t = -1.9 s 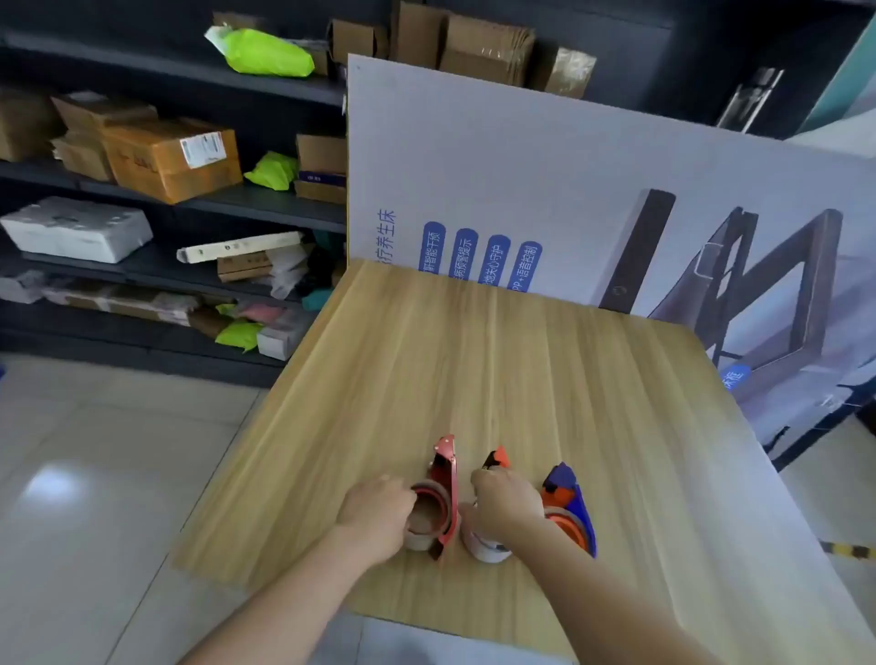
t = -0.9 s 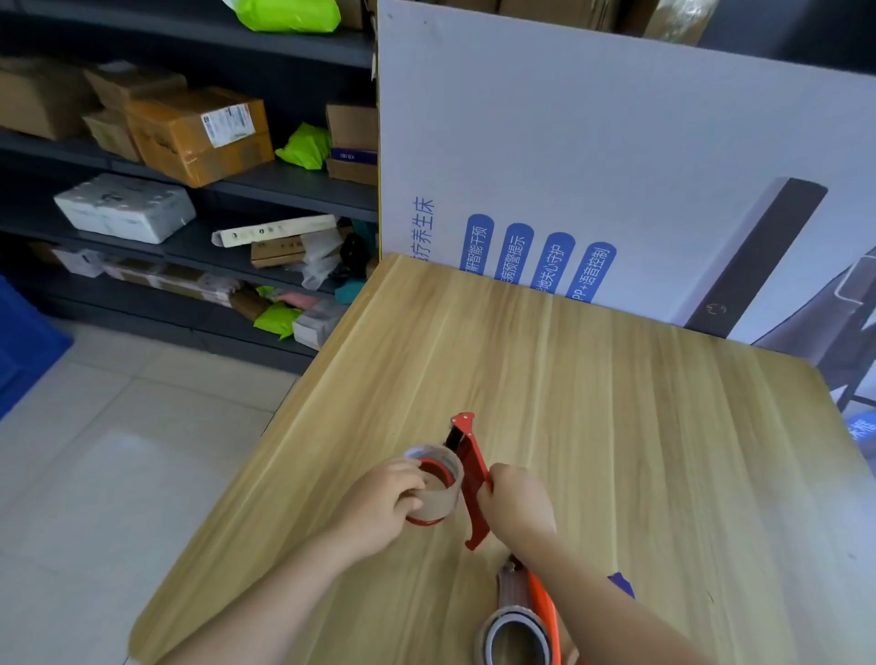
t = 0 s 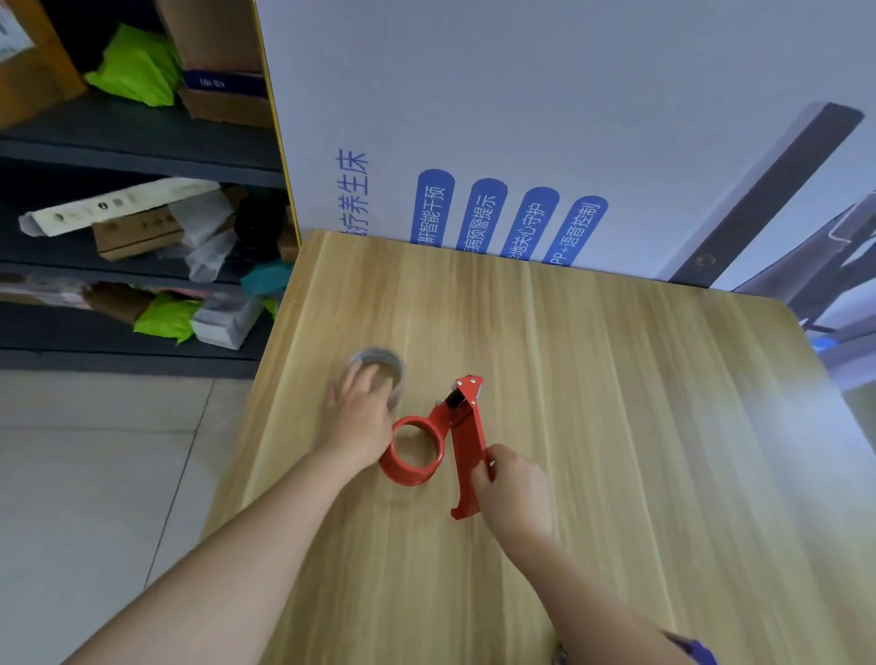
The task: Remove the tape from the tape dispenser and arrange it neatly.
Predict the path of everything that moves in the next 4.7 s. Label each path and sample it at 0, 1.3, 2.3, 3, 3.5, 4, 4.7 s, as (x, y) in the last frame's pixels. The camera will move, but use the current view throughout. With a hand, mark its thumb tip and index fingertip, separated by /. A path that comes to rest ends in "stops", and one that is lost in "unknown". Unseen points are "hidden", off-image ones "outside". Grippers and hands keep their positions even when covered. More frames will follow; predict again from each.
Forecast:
red tape dispenser: (446, 441) outside outside stops
orange and grey tape dispenser: (560, 655) (560, 655) (567, 612) (607, 512) (609, 461) (609, 450) (641, 451)
white tape roll: outside outside outside (671, 600) (677, 554) (697, 538) (700, 547)
left hand: (387, 400)/(389, 379) outside outside (715, 607)/(774, 635) (729, 588)/(745, 569) (747, 604)/(717, 531) (697, 537)/(721, 529)
right hand: (485, 459)/(484, 479) outside outside/(631, 659) (764, 634)/(698, 585) (758, 569)/(689, 547) (765, 563)/(725, 542) (813, 612)/(712, 530)

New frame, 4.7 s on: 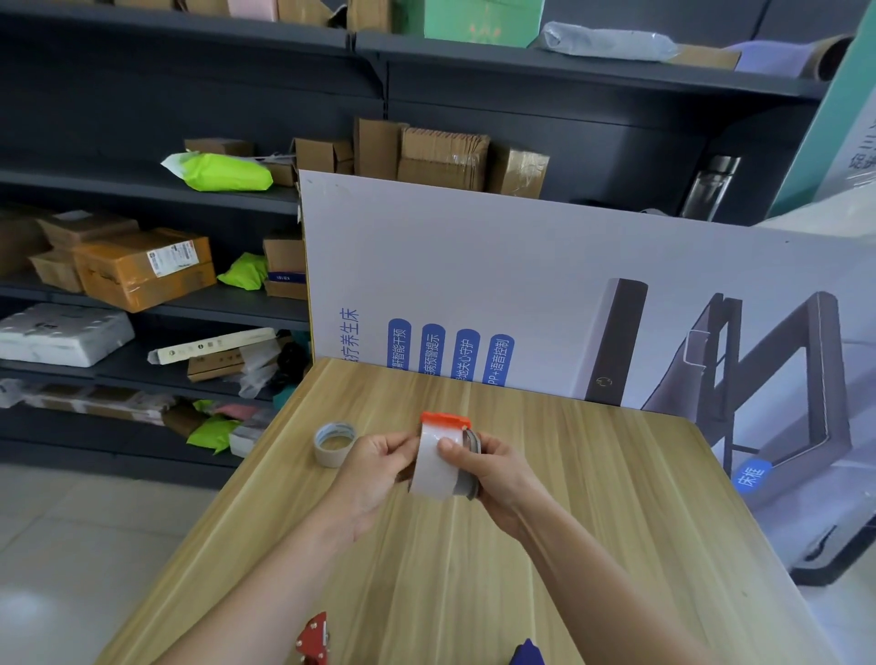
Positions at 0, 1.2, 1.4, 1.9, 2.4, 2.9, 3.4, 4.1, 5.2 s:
orange and grey tape dispenser: (450, 446) (449, 466) (446, 478) (454, 510) (449, 533) outside outside outside outside
blue and orange tape dispenser: (527, 654) (527, 654) (527, 654) (527, 654) (527, 654) (527, 654) (527, 654) outside (531, 476)
white tape roll: (435, 461) (403, 448) (392, 447) (416, 463) stops
brown tape roll with red core: outside outside outside outside outside outside outside outside (519, 499)
left hand: (420, 442)/(437, 443) (397, 456)/(395, 456) (394, 459)/(389, 458) (413, 472)/(423, 459) (419, 519)/(424, 510) (405, 659)/(414, 650) outside outside (527, 520)/(525, 513)
right hand: (435, 447)/(433, 444) (458, 471)/(464, 479) (454, 479)/(462, 483) (458, 504)/(471, 508) (461, 527)/(471, 523) outside outside outside (544, 484)/(539, 495)

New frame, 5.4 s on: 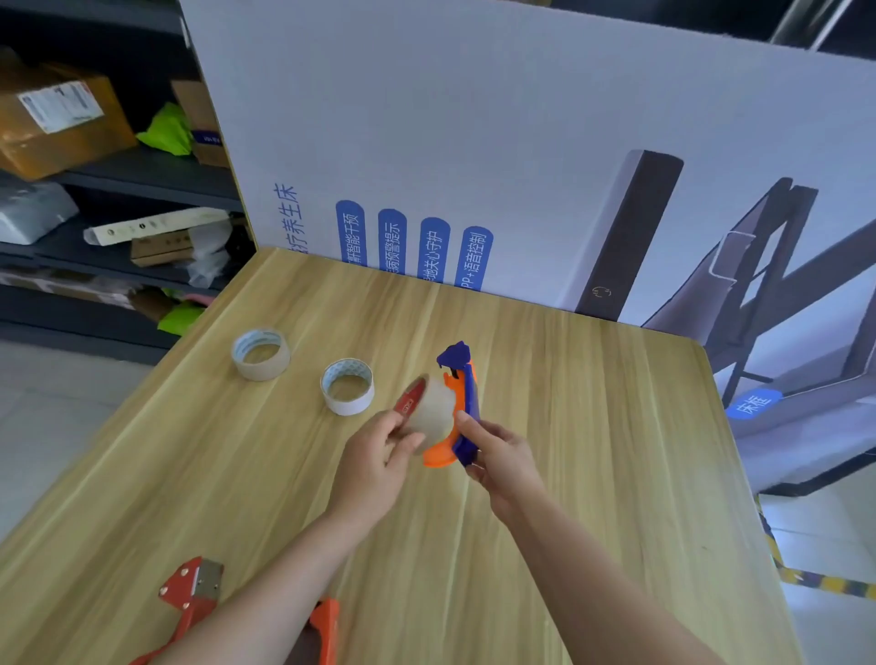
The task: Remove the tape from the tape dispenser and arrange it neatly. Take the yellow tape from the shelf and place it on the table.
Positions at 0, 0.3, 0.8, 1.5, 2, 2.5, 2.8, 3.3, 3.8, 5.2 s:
blue and orange tape dispenser: (456, 407) (455, 407) (472, 430) (446, 612) outside outside outside hidden hidden hidden
brown tape roll with red core: (424, 410) (404, 390) (433, 395) (433, 403) (433, 403) (433, 403) (433, 403) (433, 403) hidden hidden
left hand: (417, 435)/(413, 436) (404, 406)/(403, 410) (439, 416)/(447, 410) (426, 626)/(444, 602) outside outside outside outside unknown
right hand: (454, 415)/(461, 424) (450, 410)/(465, 416) (467, 434)/(480, 438) outside/(457, 651) outside outside/(438, 662) outside outside unknown

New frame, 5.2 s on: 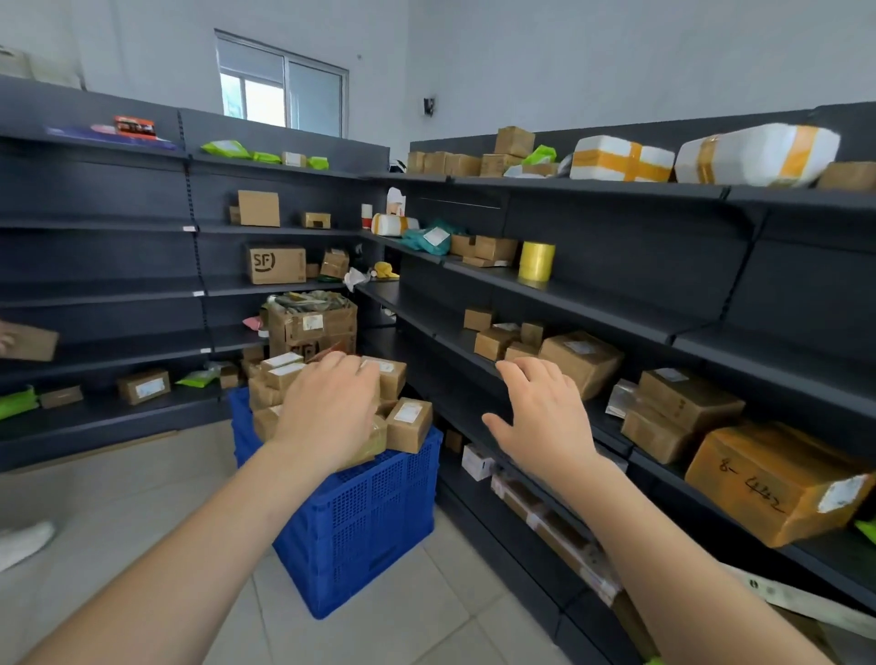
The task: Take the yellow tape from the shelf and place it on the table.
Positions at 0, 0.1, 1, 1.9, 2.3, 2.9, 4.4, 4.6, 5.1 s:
stack of yellow tape rolls: (537, 262) (537, 262) (537, 262) (537, 262) (534, 262) (530, 249) (535, 256) (543, 265) (571, 303)
left hand: (373, 397)/(373, 374) (380, 371)/(379, 344) (473, 284)/(471, 270) (515, 244)/(514, 239) (530, 235)/(528, 251) (524, 242)/(528, 243) (523, 253)/(527, 243) (530, 262)/(536, 252) (552, 294)/(564, 284)
right hand: (482, 408)/(496, 356) (473, 380)/(489, 336) (519, 286)/(526, 269) (537, 245)/(551, 235) (543, 243)/(548, 253) (530, 248)/(543, 247) (547, 253)/(555, 245) (554, 262)/(565, 254) (580, 296)/(595, 288)

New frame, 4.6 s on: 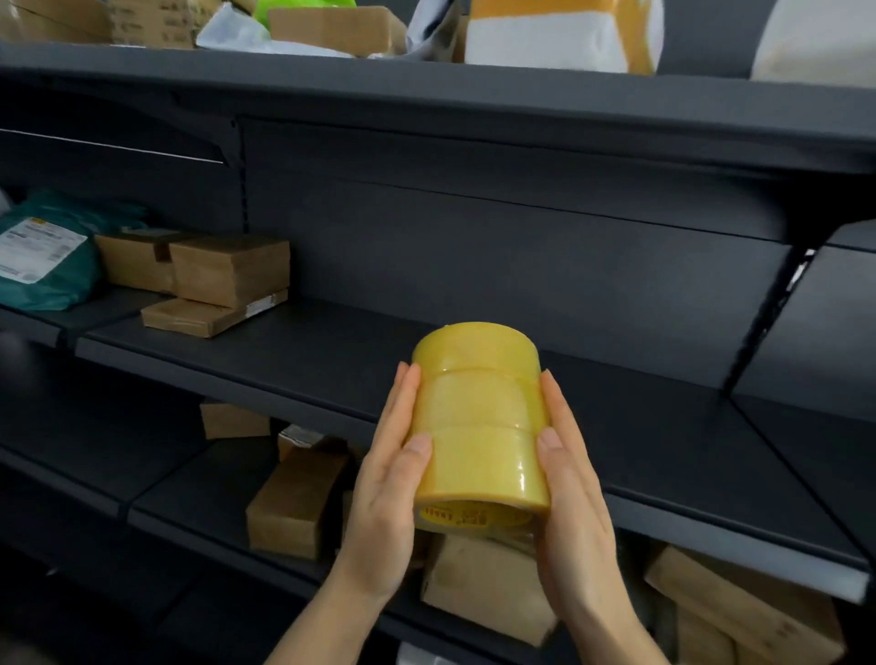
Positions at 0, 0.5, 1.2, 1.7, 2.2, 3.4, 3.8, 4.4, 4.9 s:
stack of yellow tape rolls: (478, 426) outside hidden hidden hidden hidden hidden hidden hidden
left hand: (436, 440)/(425, 364) outside/(711, 632) unknown
right hand: (546, 435)/(548, 371) outside unknown

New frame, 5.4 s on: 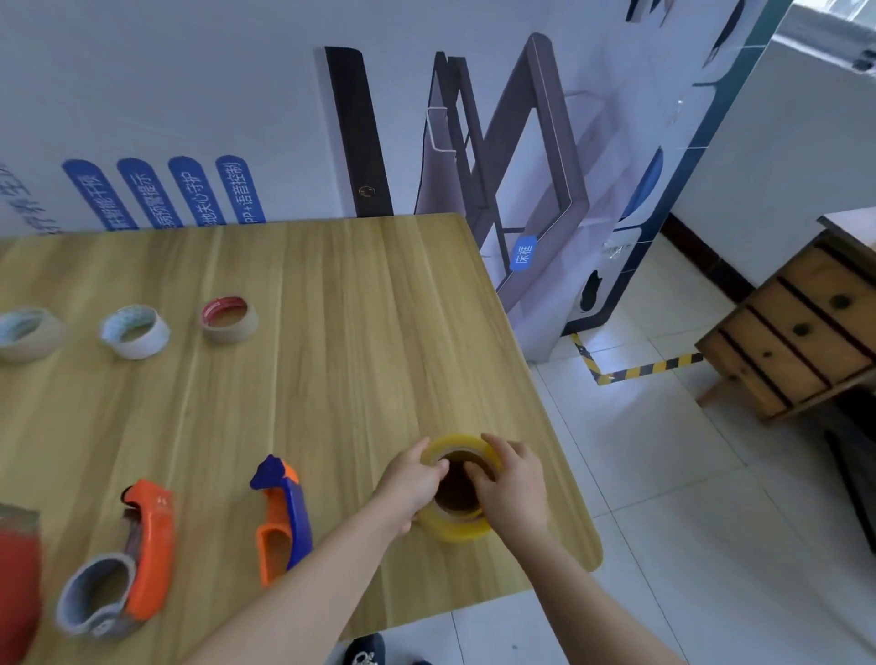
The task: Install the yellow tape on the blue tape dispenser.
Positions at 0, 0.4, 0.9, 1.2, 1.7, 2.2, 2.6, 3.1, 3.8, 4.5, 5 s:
stack of yellow tape rolls: (458, 490) (426, 502) stops
single yellow tape roll: hidden (423, 464) (310, 473) (153, 504) outside outside outside outside outside outside outside
left hand: (444, 456)/(426, 432) (415, 428)/(411, 432) (223, 374)/(301, 377) (65, 439)/(131, 375) outside unknown
right hand: (466, 459)/(485, 429) (430, 456)/(445, 484) (305, 431)/(302, 461) (142, 419)/(63, 473) outside outside outside outside outside outside outside

